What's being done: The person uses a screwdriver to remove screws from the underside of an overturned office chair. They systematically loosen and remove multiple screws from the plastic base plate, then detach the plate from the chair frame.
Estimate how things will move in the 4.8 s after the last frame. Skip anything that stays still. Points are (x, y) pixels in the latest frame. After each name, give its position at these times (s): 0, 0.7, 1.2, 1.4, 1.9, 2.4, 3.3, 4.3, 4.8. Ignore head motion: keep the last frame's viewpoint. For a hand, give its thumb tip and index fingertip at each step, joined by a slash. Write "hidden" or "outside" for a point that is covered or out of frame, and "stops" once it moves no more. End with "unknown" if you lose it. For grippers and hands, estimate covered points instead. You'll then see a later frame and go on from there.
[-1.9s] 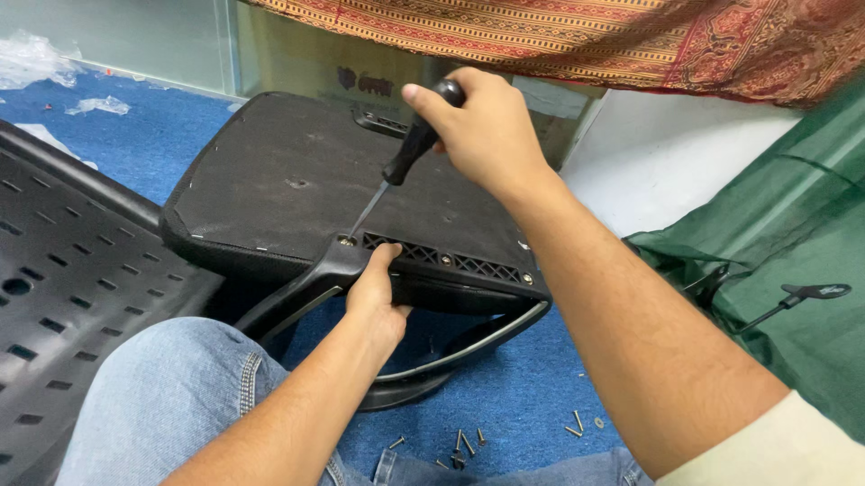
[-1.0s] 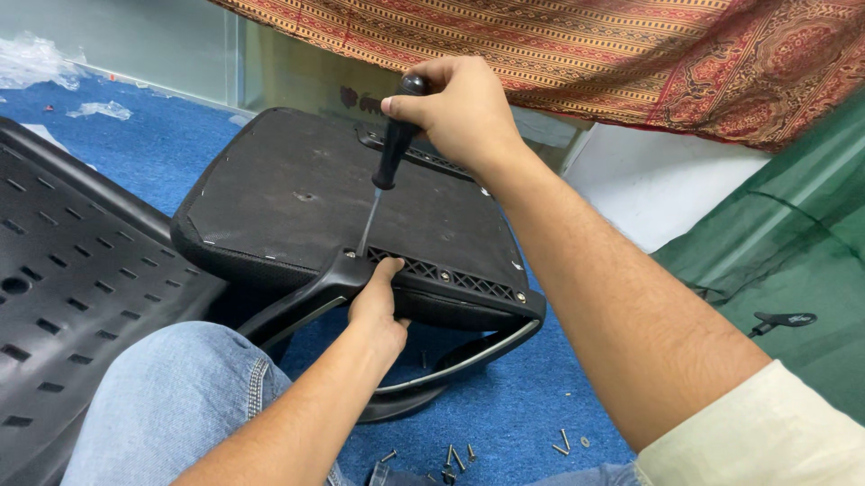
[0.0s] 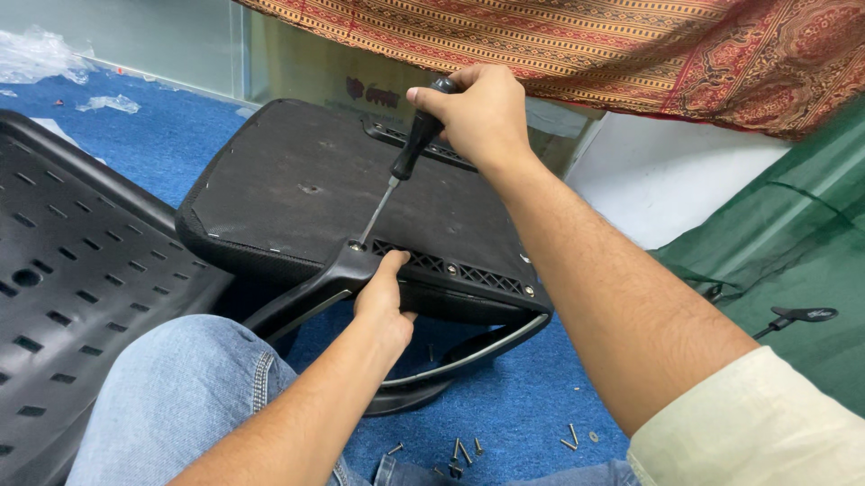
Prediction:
black-handled screwdriver: (406, 162) (378, 163) (386, 167) (386, 168) (390, 172) (388, 172) (406, 169) (375, 152) (397, 164)
right hand: (414, 96)/(436, 106) (372, 108)/(377, 88) (390, 104)/(399, 87) (393, 111)/(394, 70) (389, 107)/(391, 73) (394, 113)/(405, 78) (406, 97)/(434, 106) (381, 84)/(389, 60) (400, 99)/(409, 87)

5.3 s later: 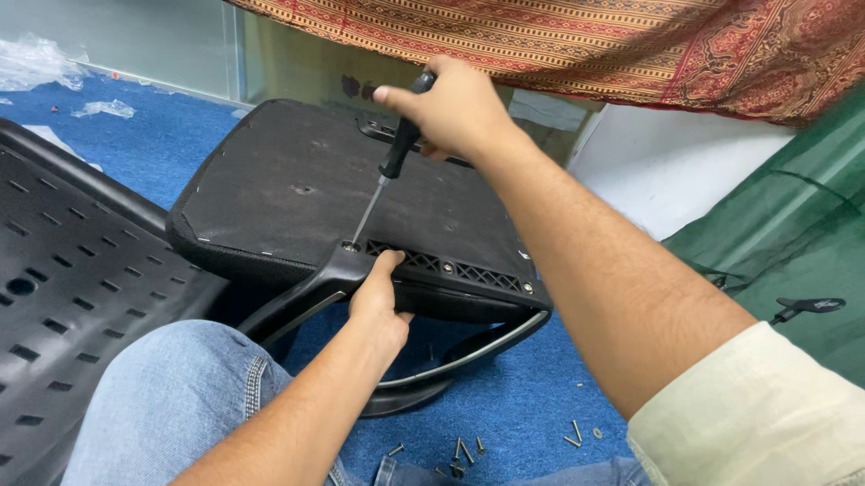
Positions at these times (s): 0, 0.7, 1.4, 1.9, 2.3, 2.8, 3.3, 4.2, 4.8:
black-handled screwdriver: (395, 161) (373, 155) (379, 155) (372, 157) (371, 162) (378, 162) (390, 165) (424, 192) (450, 248)
right hand: (383, 98)/(423, 84) (360, 120)/(371, 76) (366, 110)/(396, 105) (377, 127)/(351, 101) (365, 127)/(359, 94) (368, 121)/(382, 91) (387, 121)/(417, 111) (443, 166)/(449, 164) (501, 239)/(492, 248)

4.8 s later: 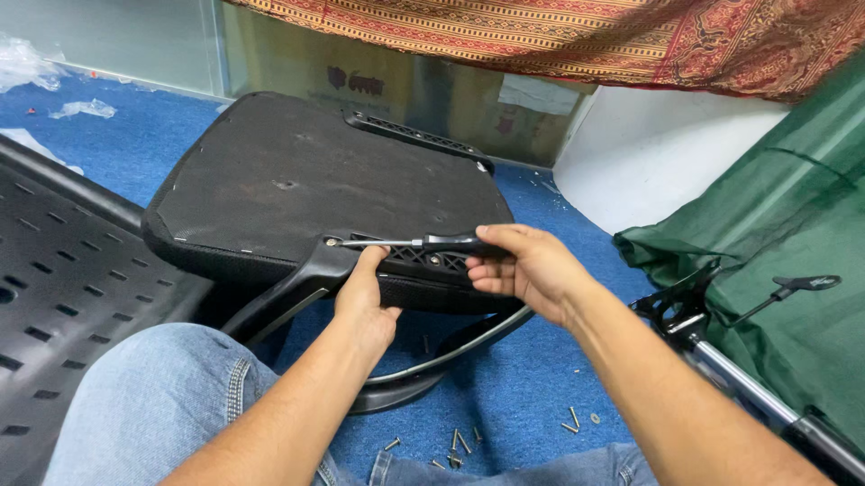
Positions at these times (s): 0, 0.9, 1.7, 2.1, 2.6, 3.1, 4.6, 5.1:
black-handled screwdriver: (435, 243) (436, 256) (476, 239) (350, 192) (333, 201) (332, 199) (490, 228) (452, 225)
right hand: (486, 231)/(478, 241) (481, 247)/(476, 257) (483, 158)/(493, 169) (339, 229)/(353, 187) (331, 241)/(341, 201) (333, 240)/(343, 195) (567, 136)/(531, 161) (507, 187)/(507, 198)

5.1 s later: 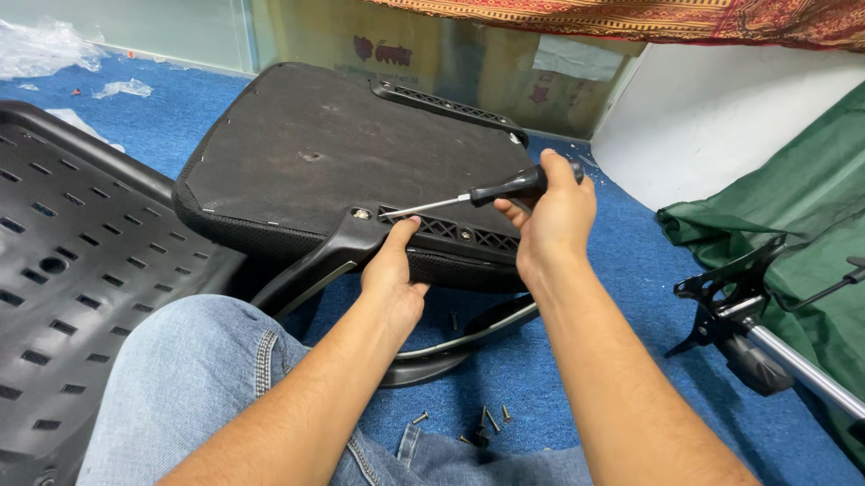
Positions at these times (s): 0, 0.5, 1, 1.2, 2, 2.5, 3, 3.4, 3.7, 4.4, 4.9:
black-handled screwdriver: (487, 194) (457, 213) (460, 206) (461, 232) (460, 146) (410, 172) (376, 191) (443, 234) (487, 263) (543, 375) (475, 357)
metal screw: (361, 213) (359, 212) (359, 214) (356, 212) (363, 213) (362, 212) hidden hidden hidden (481, 386) (481, 386)
right hand: (549, 151)/(548, 164) (522, 201)/(524, 187) (521, 189)/(526, 173) (527, 232)/(528, 219) (423, 24)/(429, 30) (378, 215)/(375, 211) (366, 217)/(375, 212) (364, 217)/(375, 200) (398, 203)/(418, 220) (484, 267)/(483, 310) (504, 238)/(472, 273)

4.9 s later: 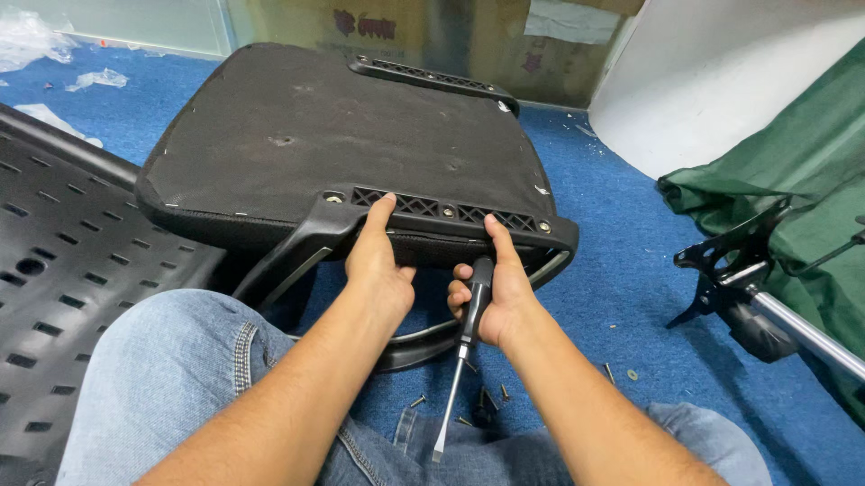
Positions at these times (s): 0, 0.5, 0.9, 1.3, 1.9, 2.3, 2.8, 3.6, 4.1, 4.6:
black-handled screwdriver: (468, 337) (479, 337) (527, 284) (537, 127) (509, 118) (499, 118) (488, 111) (474, 109) (469, 114) (478, 114)
left hand: (388, 195)/(396, 210) (423, 204)/(436, 226) (427, 206)/(432, 220) stops
right hand: (494, 214)/(463, 252) (477, 219)/(449, 264) (541, 189)/(511, 202) (587, 43)/(582, 40) (537, 39)/(545, 23) (514, 50)/(545, 36) (494, 55)/(504, 43) (474, 55)/(472, 8) (467, 49)/(485, 3) (471, 38)/(485, 17)

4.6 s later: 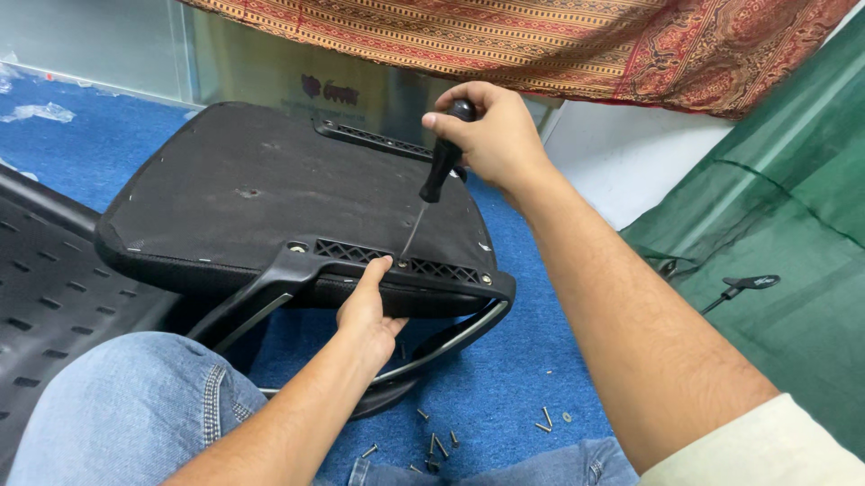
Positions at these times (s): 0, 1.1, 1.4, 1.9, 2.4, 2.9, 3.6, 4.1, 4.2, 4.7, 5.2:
right hand: (429, 125)/(441, 109) (418, 110)/(431, 104) (443, 108)/(446, 87) (449, 112)/(455, 86) (440, 115)/(460, 84) (431, 115)/(443, 94) (437, 109)/(450, 89) (443, 118)/(457, 101) (442, 119)/(452, 92) (429, 115)/(449, 96) (429, 115)/(440, 96)

